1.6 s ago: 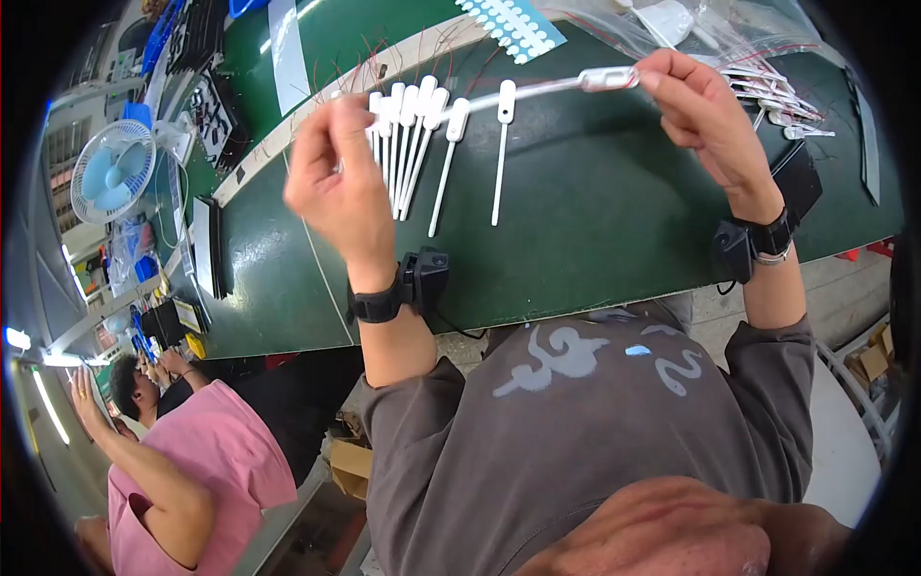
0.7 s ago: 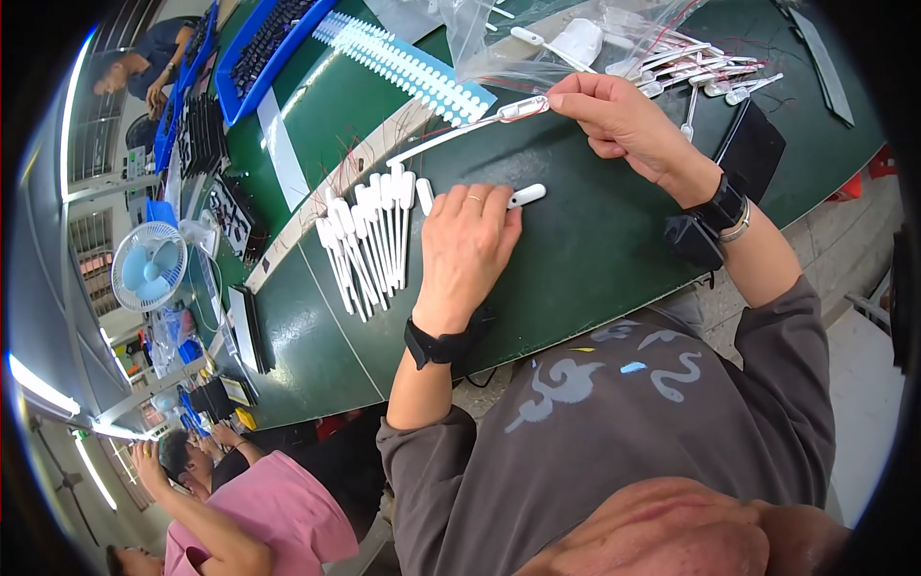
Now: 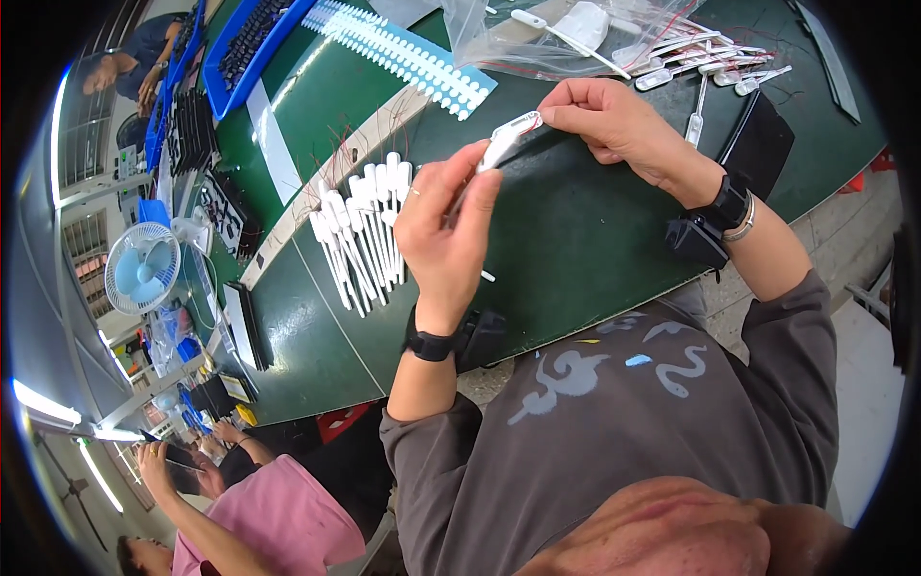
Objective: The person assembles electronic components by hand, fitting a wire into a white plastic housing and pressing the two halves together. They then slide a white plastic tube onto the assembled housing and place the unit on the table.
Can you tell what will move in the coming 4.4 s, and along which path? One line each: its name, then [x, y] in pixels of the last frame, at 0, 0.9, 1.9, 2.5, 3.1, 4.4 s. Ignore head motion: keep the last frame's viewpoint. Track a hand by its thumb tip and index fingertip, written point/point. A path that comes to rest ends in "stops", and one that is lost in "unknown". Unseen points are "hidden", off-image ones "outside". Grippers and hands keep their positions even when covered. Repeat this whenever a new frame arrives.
white plastic housing half with red and black wires: [518, 125] [510, 155] [521, 168] [512, 164] [506, 164] [540, 178]
white plastic housing cover half: [495, 150] [509, 150] [518, 161] [508, 157] [502, 158] [528, 171]
left hand: [497, 182]/[473, 150] [501, 175]/[496, 149] [505, 180]/[502, 156] [496, 176]/[492, 153] [496, 179]/[487, 155] [510, 192]/[514, 172]
right hand: [546, 112]/[545, 122] [538, 135]/[540, 142] [543, 151]/[534, 160] [543, 147]/[521, 150] [545, 150]/[525, 149] [553, 189]/[542, 168]

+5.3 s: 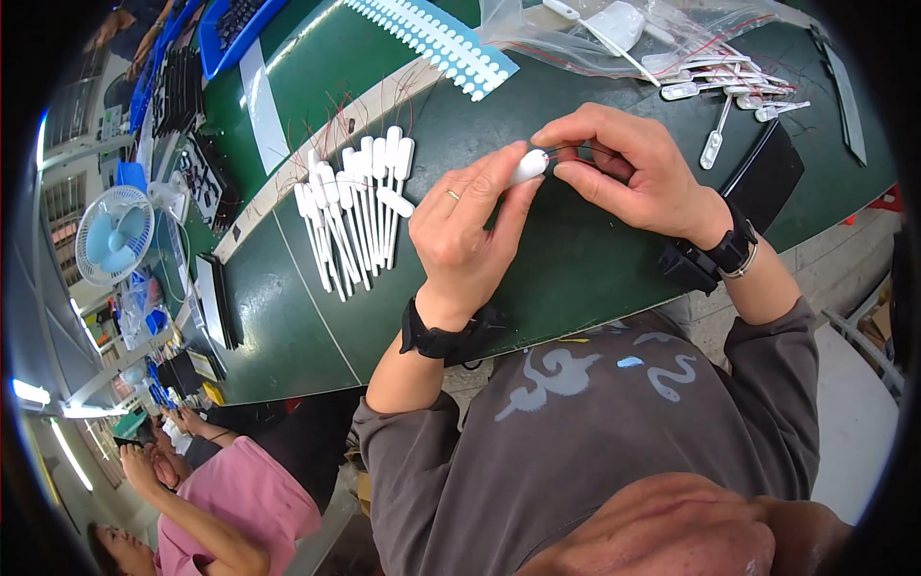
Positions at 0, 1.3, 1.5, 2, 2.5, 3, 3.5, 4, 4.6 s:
white plastic housing half with red and black wires: [525, 171] [525, 182] [529, 186] [538, 187] [533, 193] [533, 186] [540, 199] [534, 168] [533, 171]
white plastic housing cover half: [524, 168] [522, 178] [526, 181] [537, 182] [532, 189] [532, 182] [538, 196] [532, 164] [530, 166]
left hand: [526, 184]/[520, 150] [535, 188]/[526, 171] [539, 194]/[528, 170] [543, 199]/[528, 170] [537, 201]/[526, 161] [532, 197]/[528, 175] [542, 206]/[536, 190] [530, 184]/[529, 157] [531, 184]/[527, 157]
right hand: [564, 173]/[549, 151] [566, 174]/[562, 165] [567, 180]/[558, 164] [569, 197]/[560, 173] [568, 193]/[555, 178] [563, 189]/[553, 169] [569, 196]/[565, 180] [569, 146]/[564, 162] [559, 172]/[543, 151]

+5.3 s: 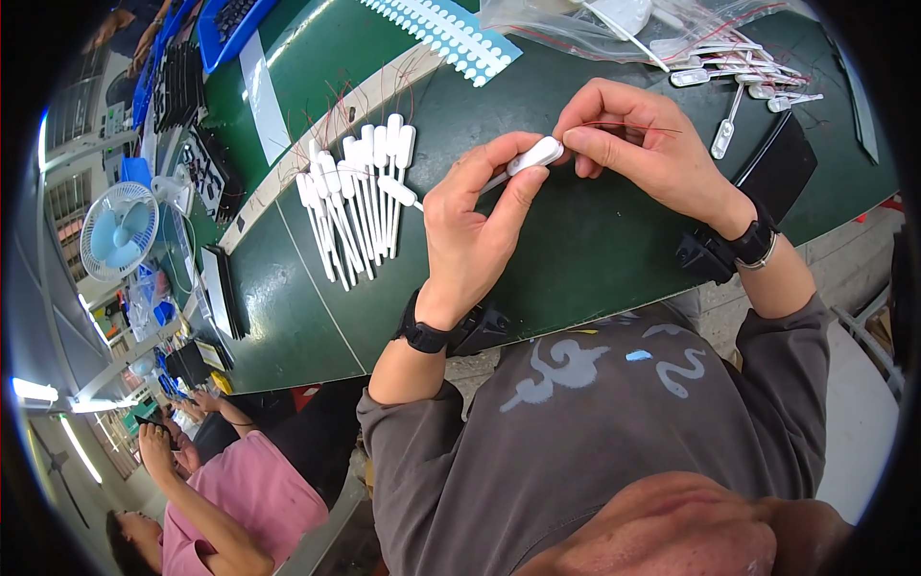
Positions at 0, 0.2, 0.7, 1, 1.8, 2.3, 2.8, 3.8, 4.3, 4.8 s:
white plastic housing half with red and black wires: [531, 161] [529, 163] [534, 168] [535, 171] [538, 172] [539, 167] [561, 163] [570, 172] [570, 159] [575, 158]
white plastic housing cover half: [530, 157] [529, 159] [536, 164] [537, 168] [539, 169] [539, 164] [561, 162] [567, 165] [569, 153] [574, 152]
left hand: [540, 173]/[533, 143] [539, 175]/[532, 143] [545, 183]/[527, 156] [547, 185]/[521, 159] [549, 187]/[524, 161] [545, 183]/[528, 145] [565, 198]/[549, 159] [558, 194]/[539, 148] [548, 178]/[535, 141] [523, 168]/[525, 158]
right hand: [575, 140]/[565, 139] [574, 142]/[567, 144] [572, 144]/[566, 142] [571, 141]/[566, 142] [574, 144]/[566, 140] [567, 144]/[557, 141] [575, 156]/[560, 129] [570, 181]/[563, 155] [569, 173]/[553, 146] [569, 172]/[553, 144]

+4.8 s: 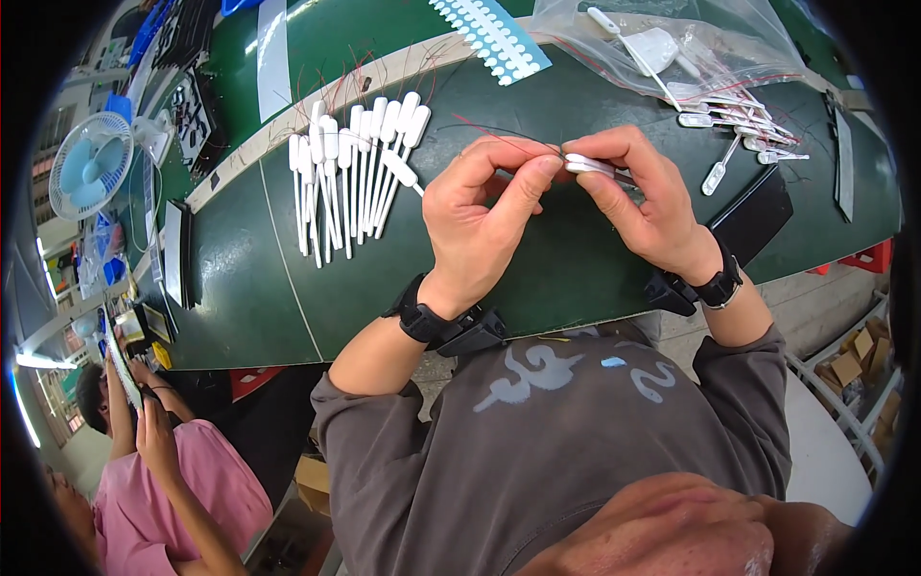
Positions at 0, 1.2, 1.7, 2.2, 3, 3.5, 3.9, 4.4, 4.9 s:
white plastic housing half with red and black wires: [593, 168] [591, 170] [589, 166] [582, 174] [592, 181] [596, 152] [577, 166] [569, 185] [585, 189]
white plastic housing cover half: [593, 163] [591, 165] [589, 162] [582, 171] [593, 179] [596, 152] [577, 166] [570, 184] [585, 188]
left hand: [544, 168]/[546, 159] [545, 164]/[541, 156] [548, 165]/[544, 157] [553, 169]/[548, 161] [558, 171]/[555, 156] [559, 158]/[579, 167] [560, 164]/[586, 177] [575, 203]/[575, 180] [571, 207]/[572, 184]
right hand: [584, 181]/[572, 152] [580, 184]/[573, 153] [584, 177]/[572, 153] [591, 168]/[567, 170] [600, 165]/[577, 175] [616, 109]/[578, 121] [588, 135]/[563, 140] [587, 174]/[564, 171] [602, 177]/[581, 171]

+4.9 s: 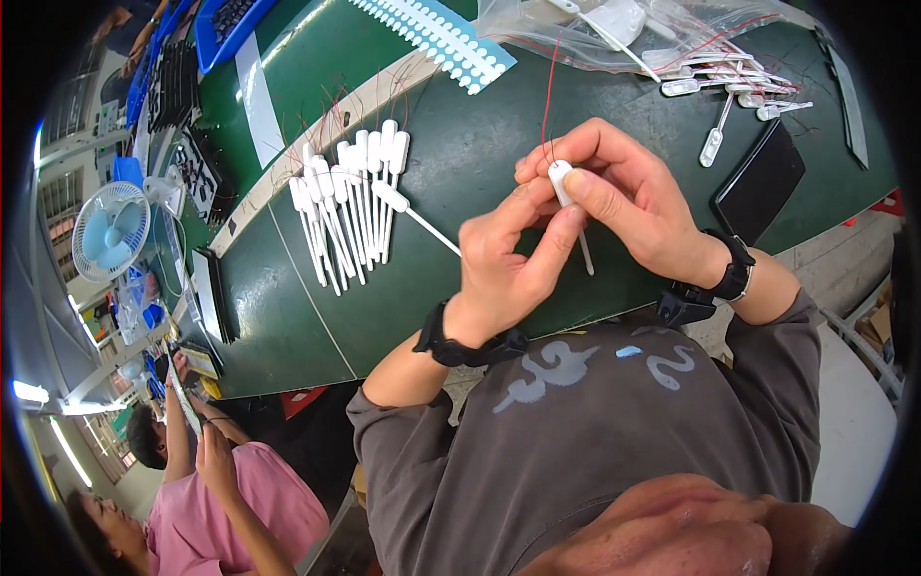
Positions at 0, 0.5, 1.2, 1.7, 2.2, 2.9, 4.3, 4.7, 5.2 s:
white plastic housing half with red and black wires: [563, 190] [563, 220] [564, 213] [572, 226] [555, 188] [553, 176] [538, 165] [557, 187] [559, 188]
white plastic housing cover half: [563, 189] [566, 218] [567, 211] [576, 224] [561, 187] [553, 176] [536, 159] [557, 182] [559, 184]
left hand: [555, 209]/[553, 185] [510, 171]/[526, 159] [505, 162]/[515, 149] [520, 179]/[521, 162] [510, 154]/[518, 156] [547, 177]/[576, 187] [533, 182]/[522, 168] [545, 200]/[535, 187] [555, 204]/[540, 187]
right hand: [573, 177]/[553, 173] [553, 191]/[538, 199] [554, 175]/[534, 184] [558, 179]/[543, 209] [555, 145]/[538, 162] [554, 145]/[556, 151] [555, 171]/[544, 146] [570, 202]/[555, 168] [571, 205]/[558, 173]

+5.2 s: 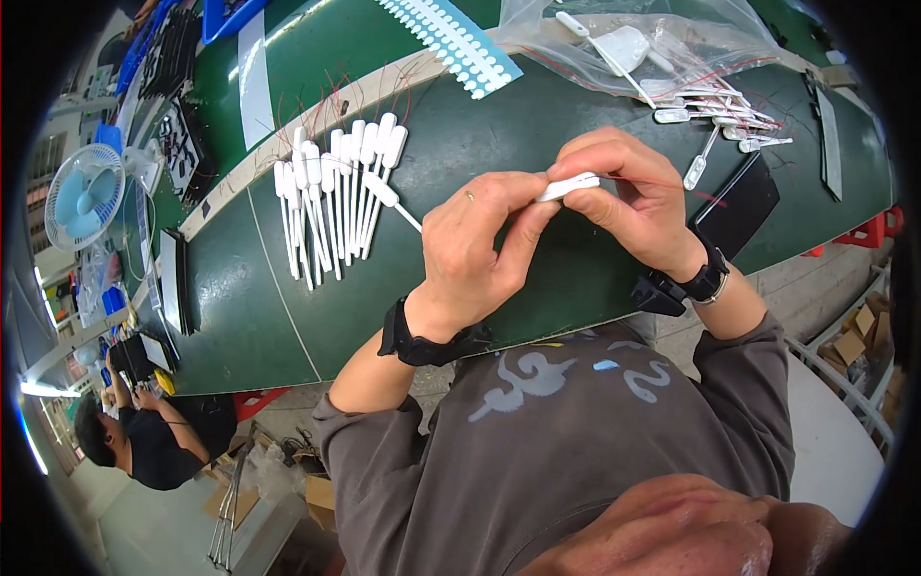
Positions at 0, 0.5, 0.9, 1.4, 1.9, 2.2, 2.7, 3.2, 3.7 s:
white plastic housing half with red and black wires: [558, 192] [560, 210] [562, 207] [534, 163] [534, 159] [542, 181] [540, 193] stops
white plastic housing cover half: [558, 187] [560, 204] [562, 201] [534, 158] [534, 157] [542, 181] [540, 192] stops
left hand: [551, 208]/[540, 189] [559, 211]/[551, 192] [563, 214]/[554, 195] [514, 173]/[514, 144] [462, 147]/[488, 129] [487, 158]/[515, 143] [492, 161]/[515, 147] [487, 159]/[520, 140] [485, 158]/[518, 138]
right hand: [569, 208]/[559, 177] [571, 220]/[560, 186] [570, 211]/[562, 183] [569, 172]/[551, 135] [683, 85]/[625, 60] [550, 183]/[519, 195] [543, 193]/[527, 219] stops

